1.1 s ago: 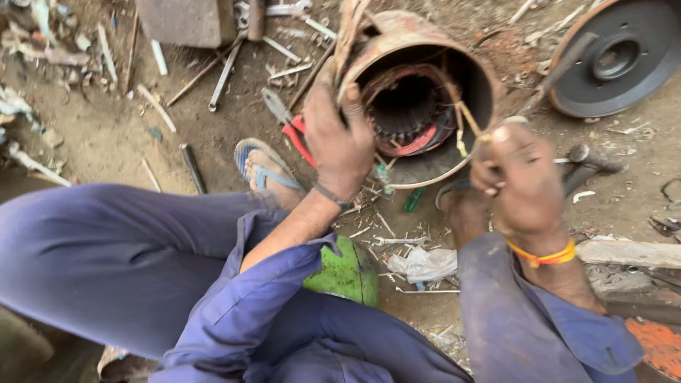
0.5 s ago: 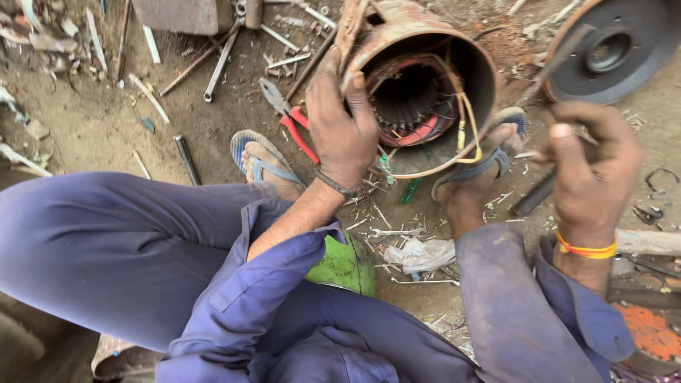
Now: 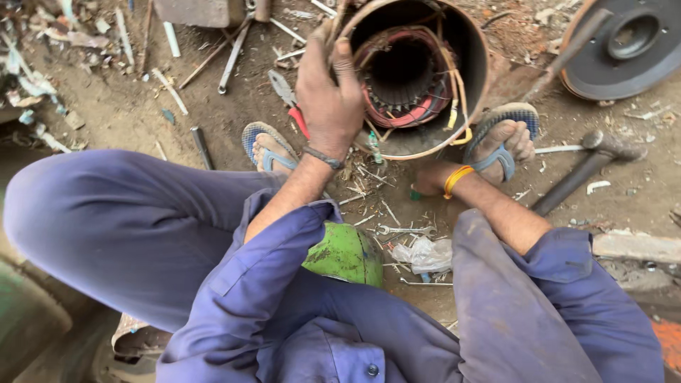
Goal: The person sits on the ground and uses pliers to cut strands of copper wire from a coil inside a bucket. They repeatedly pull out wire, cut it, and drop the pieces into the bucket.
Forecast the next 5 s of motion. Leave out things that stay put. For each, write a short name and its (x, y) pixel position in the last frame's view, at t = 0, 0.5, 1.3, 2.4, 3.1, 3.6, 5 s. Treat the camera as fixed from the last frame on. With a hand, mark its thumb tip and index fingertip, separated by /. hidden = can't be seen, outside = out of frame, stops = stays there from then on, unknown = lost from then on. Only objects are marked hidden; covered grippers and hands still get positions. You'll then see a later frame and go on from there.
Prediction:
green-handled screwdriver: (417, 191) (449, 195) (555, 208) (490, 140) (482, 140) (476, 117) (486, 152)
left hand: (341, 42)/(331, 21) (342, 46)/(338, 34) (327, 50)/(327, 45) (339, 52)/(336, 41) (342, 54)/(337, 47) (342, 50)/(341, 35) (343, 50)/(338, 43)
right hand: (407, 188)/(415, 180) (419, 189)/(430, 163) (472, 215)/(472, 188) (504, 194)/(499, 158) (487, 188)/(486, 153) (475, 130)/(490, 126) (486, 167)/(498, 156)

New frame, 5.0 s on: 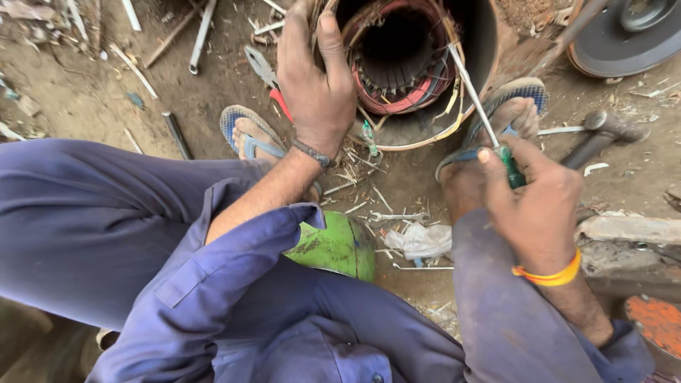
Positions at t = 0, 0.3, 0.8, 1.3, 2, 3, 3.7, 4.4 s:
green-handled screwdriver: (492, 136) (498, 128) (490, 123) (567, 96) (501, 99) (565, 111) (646, 30) (499, 82)
left hand: (328, 17)/(322, 8) (326, 24)/(319, 5) (342, 19)/(333, 19) (337, 15)/outside (341, 23)/outside (337, 21)/outside (334, 20)/outside (334, 17)/outside
right hand: (488, 151)/(500, 139) (500, 157)/(516, 128) (484, 150)/(494, 152) (544, 113)/(546, 103) (511, 138)/(520, 104) (509, 91)/(536, 100) (526, 33)/(513, 10) (504, 96)/(509, 61)

